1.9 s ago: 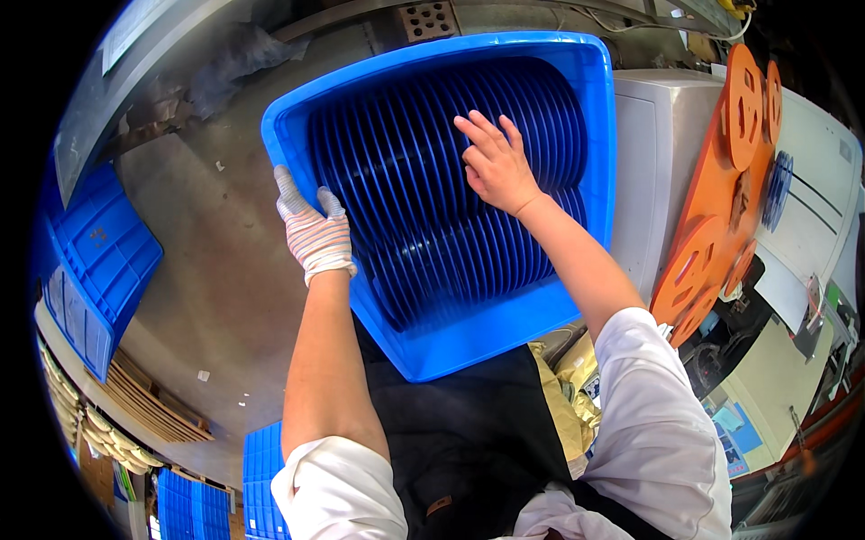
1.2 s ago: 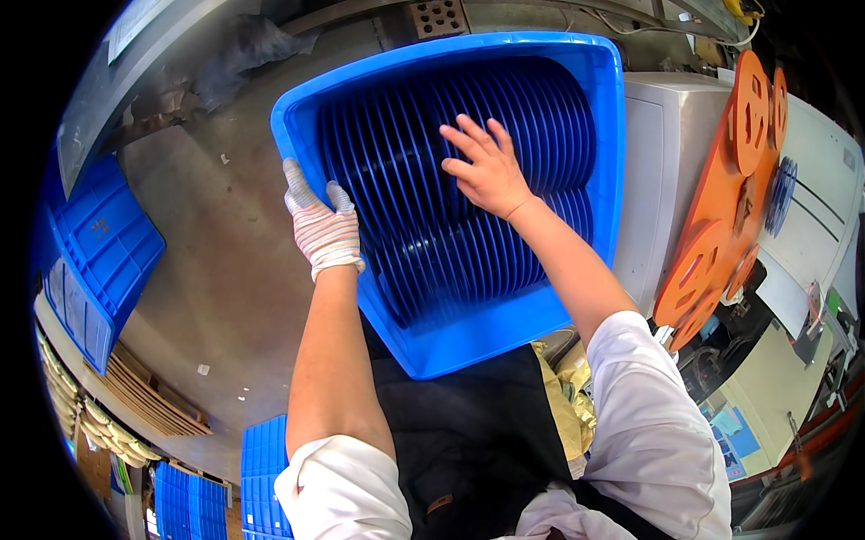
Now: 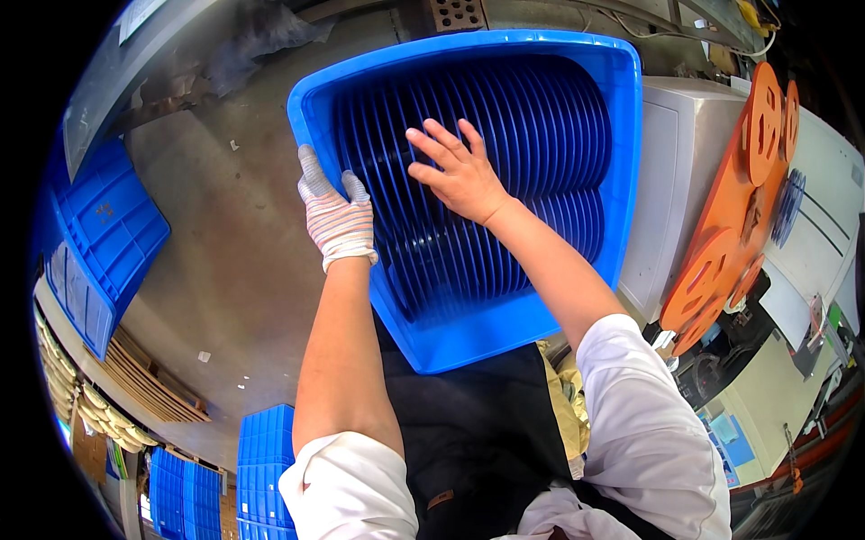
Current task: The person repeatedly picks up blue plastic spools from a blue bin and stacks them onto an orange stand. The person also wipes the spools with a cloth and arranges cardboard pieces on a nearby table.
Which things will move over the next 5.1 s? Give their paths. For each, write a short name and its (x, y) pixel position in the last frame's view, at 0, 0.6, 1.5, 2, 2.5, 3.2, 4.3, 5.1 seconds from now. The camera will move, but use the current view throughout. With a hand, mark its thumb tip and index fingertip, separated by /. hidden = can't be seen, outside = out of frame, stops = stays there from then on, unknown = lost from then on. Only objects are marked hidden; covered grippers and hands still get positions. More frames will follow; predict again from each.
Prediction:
left hand: (342, 176)/(303, 145) (331, 171)/(299, 155) (329, 171)/(306, 157) (335, 179)/(304, 158) (195, 306)/(193, 290) (304, 379)/(307, 367) (499, 468)/(504, 463) (474, 467)/(476, 470)
right hand: (431, 175)/(427, 175) (408, 189)/(405, 185) (375, 198)/(376, 189) (486, 297)/(498, 280) (370, 381)/(378, 360) (376, 477)/(378, 474) (438, 422)/(438, 411) (435, 428)/(439, 423)

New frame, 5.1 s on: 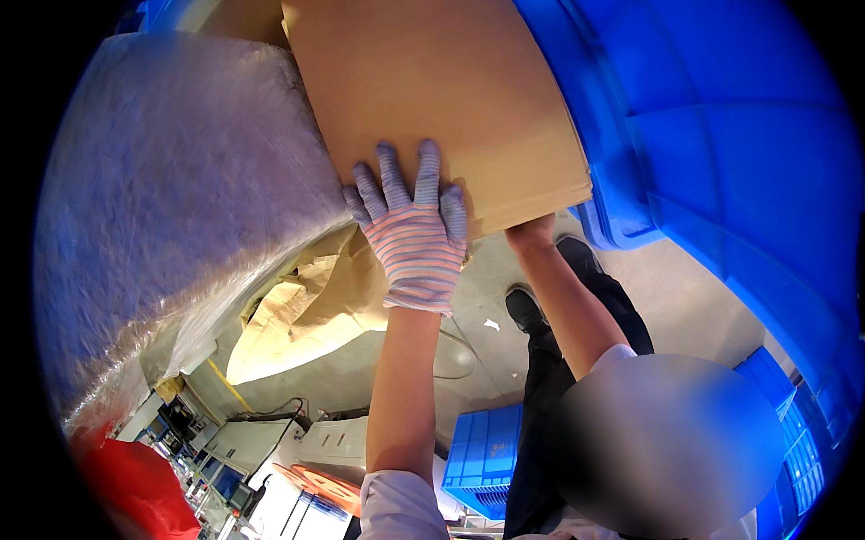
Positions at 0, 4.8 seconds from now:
stack of cardboard sheets: (439, 115) (670, 470)
left hand: (450, 192)/(428, 146) (671, 505)/(669, 497)
right hand: (545, 185)/(527, 171) (632, 499)/(642, 491)

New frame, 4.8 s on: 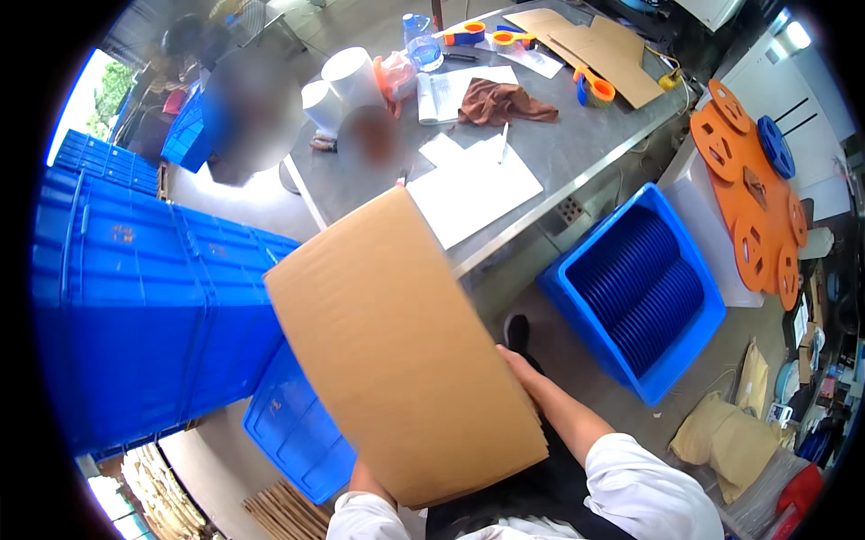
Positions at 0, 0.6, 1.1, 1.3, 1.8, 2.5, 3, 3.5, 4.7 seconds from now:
stack of cardboard sheets: (403, 351) (373, 291) (363, 278) (364, 269) (358, 282) (349, 301) stops
brown cardboard sheet: hidden hidden hidden hidden (349, 162) (319, 202) (392, 208) (379, 235) (343, 276)
brown cardboard sheet: hidden hidden hidden hidden (349, 162) (319, 202) (392, 208) (379, 235) (343, 276)
bunch of flat cardboard scraps: (595, 51) (595, 51) (595, 51) (595, 51) (595, 51) (595, 51) (595, 51) (595, 51) (568, 36)
left hand: (395, 362)/(399, 357) (327, 304)/(335, 301) (315, 300)/(306, 288) (302, 303)/(315, 290) (289, 292)/(308, 271) (283, 185)/(307, 191) (312, 191)/(313, 210) (299, 222)/(298, 237) (292, 272)/(268, 270)
right hand: (489, 341)/(473, 351) (450, 252)/(439, 264) (420, 249)/(429, 216) (420, 252)/(430, 211) (471, 271)/(478, 239) (467, 161)/(455, 169) (467, 135)/(466, 136) (597, 91)/(602, 85) (603, 57)/(607, 62)

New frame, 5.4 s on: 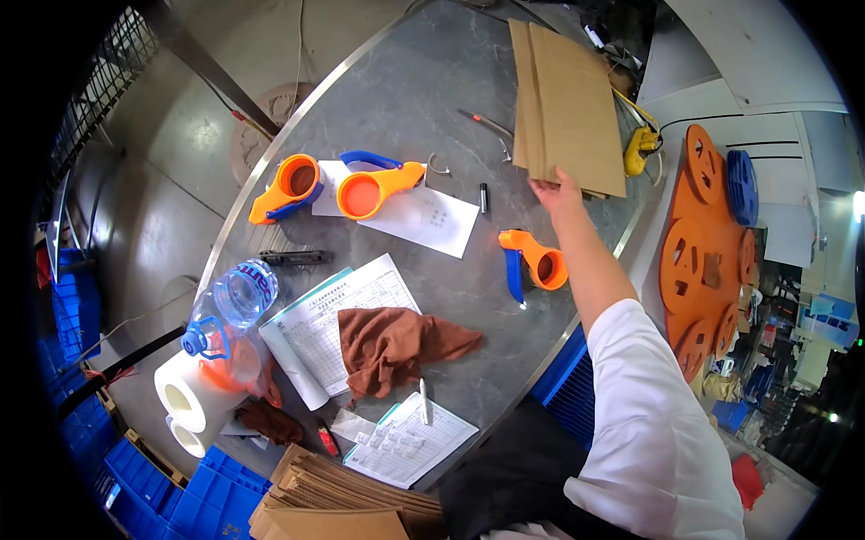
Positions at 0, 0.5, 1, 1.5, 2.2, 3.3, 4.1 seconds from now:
brown cardboard sheet: (331, 526) (331, 528) (361, 533) (378, 529) (377, 519) (358, 531) (344, 511)
brown cardboard sheet: (331, 526) (331, 528) (361, 533) (378, 529) (377, 519) (358, 531) (344, 511)
pink translucent water jug: (232, 370) (232, 370) (232, 370) (238, 359) (248, 359) (428, 95) (414, 92)
left hand: outside outside outside outside outside outside (295, 531)/(287, 526)
right hand: (558, 166)/(550, 167) (633, 191)/(635, 182) (481, 260)/(472, 231) (266, 369)/(275, 361) (278, 363)/(279, 378) (439, 111)/(430, 121) (438, 530)/(423, 514)

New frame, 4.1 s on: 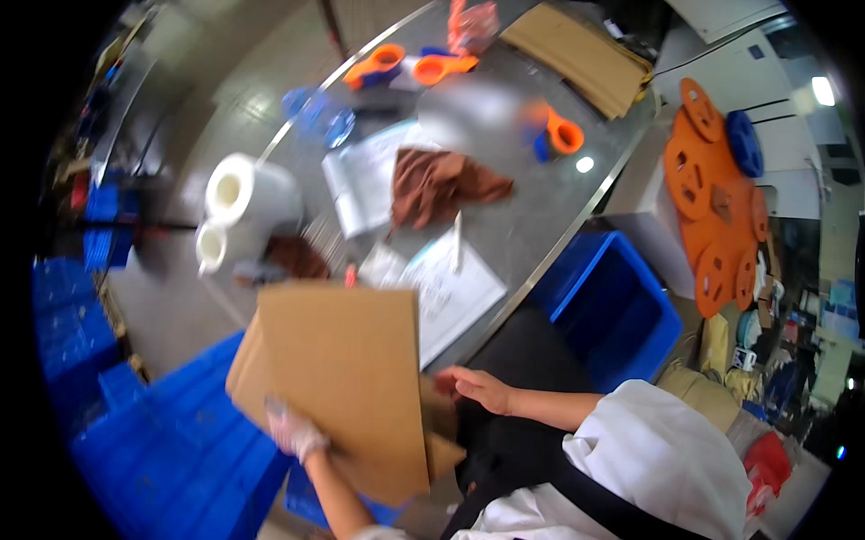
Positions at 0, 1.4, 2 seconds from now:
brown cardboard sheet: (345, 385) (600, 306) (597, 282)
brown cardboard sheet: (345, 385) (656, 389) (645, 362)
left hand: (280, 394)/(273, 395) (592, 321)/(584, 309) (582, 311)/(585, 295)
right hand: (454, 381)/(439, 372) (664, 400)/(669, 396) (635, 383)/(641, 380)

